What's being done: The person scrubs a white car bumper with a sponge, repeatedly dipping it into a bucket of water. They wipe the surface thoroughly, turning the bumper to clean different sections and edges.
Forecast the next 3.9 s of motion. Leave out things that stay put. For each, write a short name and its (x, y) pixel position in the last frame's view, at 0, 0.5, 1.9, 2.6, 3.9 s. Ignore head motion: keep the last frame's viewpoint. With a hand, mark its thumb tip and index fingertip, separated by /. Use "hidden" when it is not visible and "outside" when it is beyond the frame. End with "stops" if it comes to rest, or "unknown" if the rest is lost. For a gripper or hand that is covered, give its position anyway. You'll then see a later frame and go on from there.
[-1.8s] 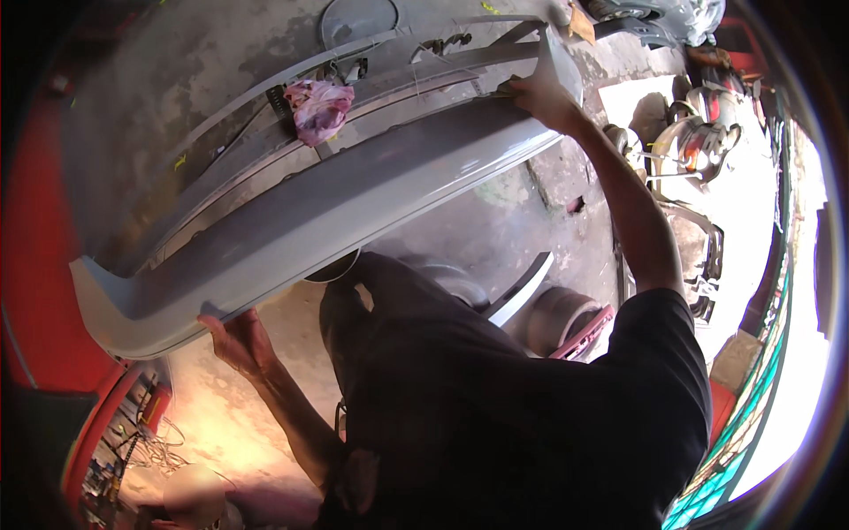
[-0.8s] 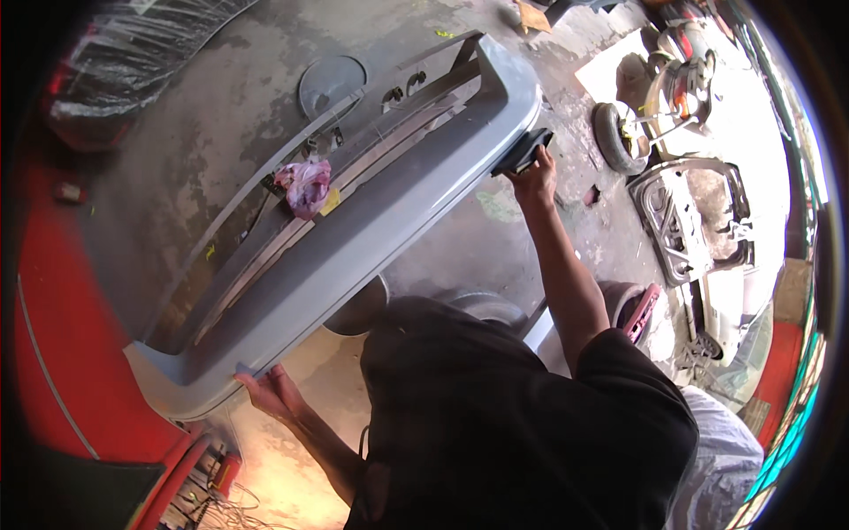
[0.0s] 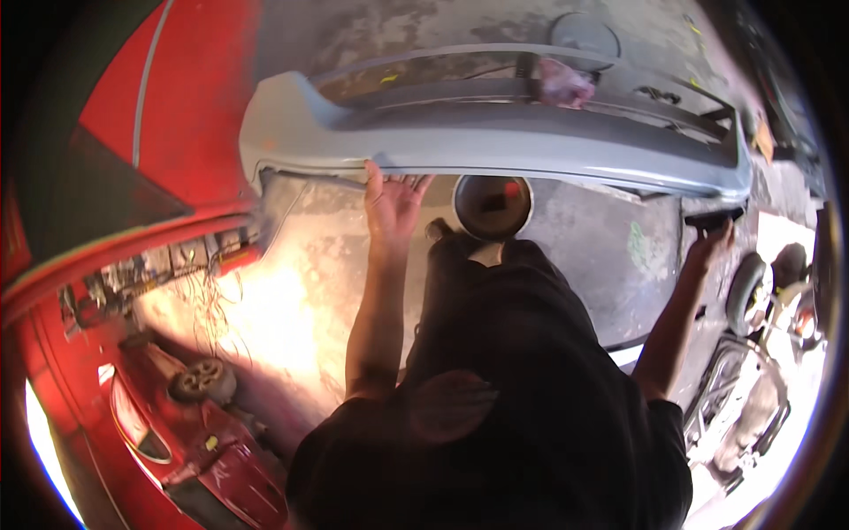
white-grey car bumper: (484, 146) (330, 137) (292, 134) (325, 143) (353, 141)
yellow-green sponge: (714, 217) (360, 127) (304, 153) (300, 111) (313, 83)
left hand: (368, 164)/(390, 144) (309, 163)/(339, 138) (323, 165)/(333, 146) (304, 159)/(354, 134) (301, 158)/(321, 147)
right hand: (726, 218)/(726, 212) (373, 151)/(350, 127) (314, 165)/(294, 155) (315, 124)/(298, 111) (325, 95)/(312, 77)

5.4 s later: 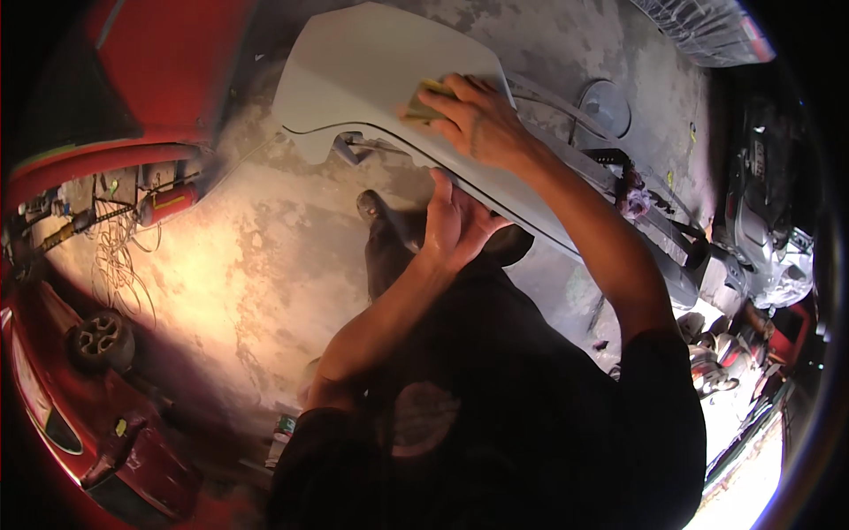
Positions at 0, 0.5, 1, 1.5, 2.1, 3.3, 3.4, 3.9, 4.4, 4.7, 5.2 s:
white-grey car bumper: (444, 139) (454, 142) (450, 134) (462, 146) (428, 104) (466, 129) (459, 135) (463, 135) (459, 128) (469, 135) (447, 121)
yellow-green sponge: (435, 101) (411, 84) (382, 73) (374, 89) (422, 137) (417, 36) (441, 85) (469, 104) (515, 162) (431, 57) (345, 77)
left hand: (433, 165)/(487, 151) (437, 162)/(495, 152) (442, 163)/(493, 151) (441, 163)/(491, 148) (444, 165)/(489, 149) (451, 168)/(503, 162) (457, 170)/(502, 163) (455, 167)/(500, 158) (454, 166)/(500, 158) (456, 164)/(496, 157) (467, 169)/(503, 167)
right hand: (443, 122)/(428, 94) (425, 110)/(409, 85) (399, 98)/(384, 73) (400, 119)/(380, 92) (433, 158)/(412, 130) (437, 70)/(422, 44) (448, 102)/(435, 72) (472, 116)/(457, 86) (519, 177)/(501, 142) (444, 93)/(428, 64) (363, 92)/(340, 75)

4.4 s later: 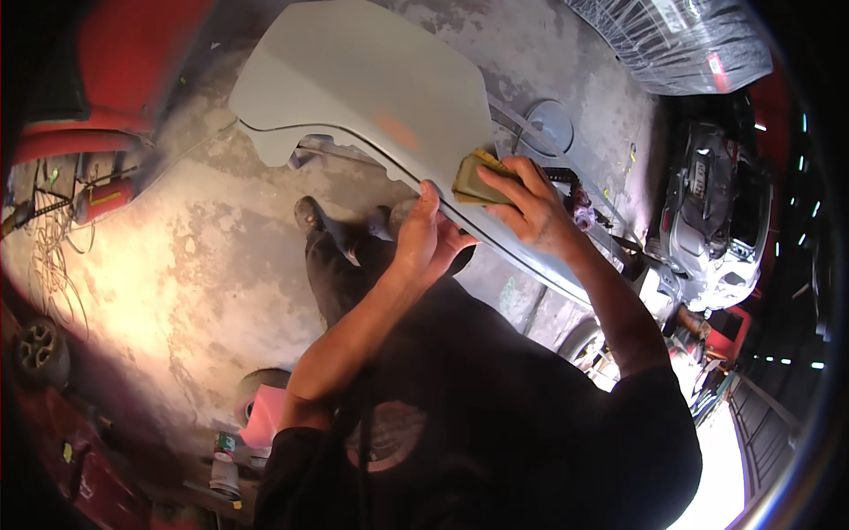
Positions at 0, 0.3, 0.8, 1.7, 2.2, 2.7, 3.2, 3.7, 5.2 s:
white-grey car bumper: (431, 139) (441, 148) (416, 131) (402, 109) (408, 91) (405, 90) (411, 90) (406, 124) (405, 104)
yellow-green sponge: (486, 179) (410, 63) (316, 73) (293, 157) (306, 137) (306, 124) (331, 129) (380, 98) (287, 9)
left hand: (426, 179)/(467, 173) (427, 177)/(463, 172) (434, 183)/(467, 182) (469, 185)/(482, 180) (465, 181)/(488, 182) (455, 178)/(485, 180) (454, 180)/(488, 183) (464, 185)/(488, 188) (514, 221)/(518, 225)
right hand: (487, 193)/(474, 158) (417, 102)/(405, 70) (331, 91)/(310, 70) (304, 168)/(279, 155) (317, 157)/(297, 143) (313, 132)/(288, 120) (344, 138)/(308, 125) (385, 103)/(362, 74) (291, 22)/(287, 11)

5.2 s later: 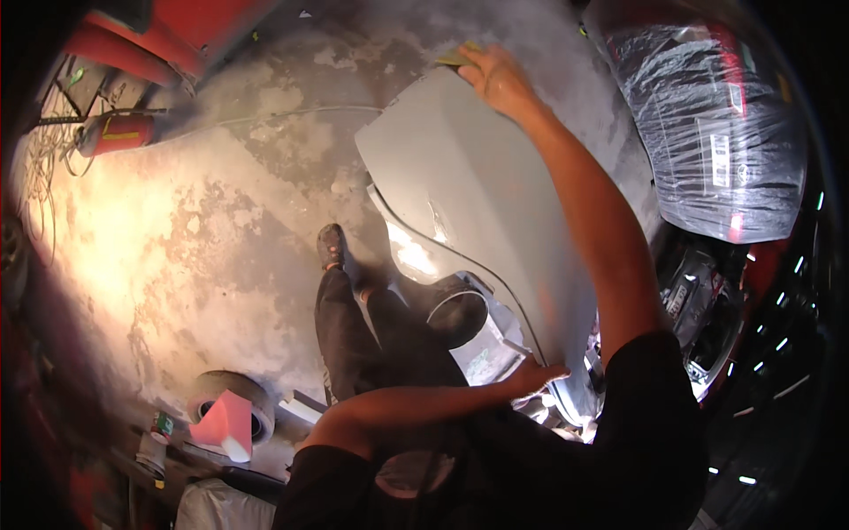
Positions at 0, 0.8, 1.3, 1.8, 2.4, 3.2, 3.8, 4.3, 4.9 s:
white-grey car bumper: (511, 219) (521, 196) (526, 196) (521, 208) (528, 183) (518, 197) (506, 197) (519, 210) (516, 231)
yellow-green sponge: (459, 57) (440, 58) (455, 51) (395, 118) (430, 230) (411, 84) (351, 138) (390, 192) (426, 135)
left hand: (570, 368)/(565, 364) (578, 362)/(567, 361) (579, 365)/(569, 362) (583, 361)/(567, 360) (583, 356)/(566, 356) (583, 358)/(566, 358) (582, 359)/(564, 358) (583, 357)/(568, 356) (571, 359)/(566, 358)
right hand: (457, 78)/(455, 59) (446, 59)/(444, 49) (451, 54)/(452, 46) (411, 137)/(394, 118) (437, 229)/(403, 214) (415, 96)/(395, 88) (371, 134)/(352, 127) (403, 193)/(371, 182) (443, 166)/(415, 146)

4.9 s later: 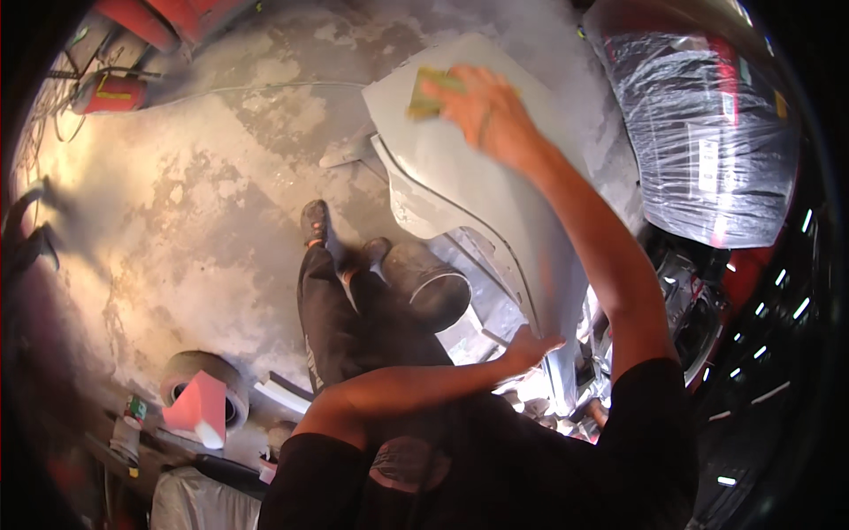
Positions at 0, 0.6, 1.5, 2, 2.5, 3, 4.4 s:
white-grey car bumper: (511, 205) (513, 184) (491, 190) (490, 204) (518, 254) (534, 287) (538, 299)
yellow-green sponge: (435, 93) (396, 132) (492, 37) (526, 94) (542, 162) (537, 194) (530, 206)
left hand: (564, 336)/(557, 337) (558, 333)/(552, 336) (548, 340)/(543, 334) (555, 339)/(546, 330) (543, 335)/(545, 325) (520, 306)/(543, 311) (521, 308)/(546, 307)
right hand: (448, 125)/(423, 103) (405, 160)/(389, 127) (492, 51)/(499, 35) (523, 124)/(530, 100) (530, 202)/(537, 171) (526, 222)/(535, 191) (525, 237)/(532, 205)

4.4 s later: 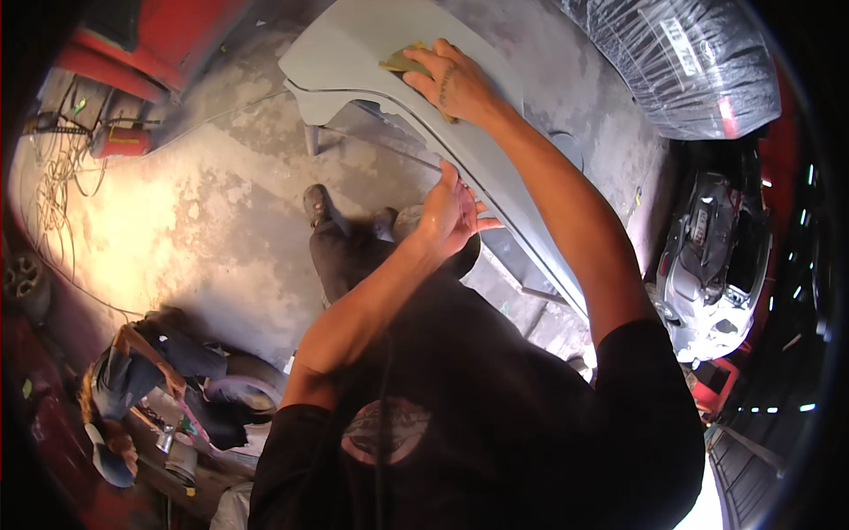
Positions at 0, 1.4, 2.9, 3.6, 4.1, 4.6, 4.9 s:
white-grey car bumper: (471, 148) (469, 150) (470, 138) (476, 130) (474, 131) (464, 151) (469, 147)
yellow-green sponge: (409, 61) (428, 72) (498, 128) (476, 27) (472, 41) (436, 82) (409, 58)
right hand: (419, 88)/(415, 62) (440, 100)/(437, 71) (495, 138)/(493, 109) (478, 58)/(477, 36) (472, 65)/(473, 41) (441, 108)/(439, 79) (414, 85)/(413, 58)

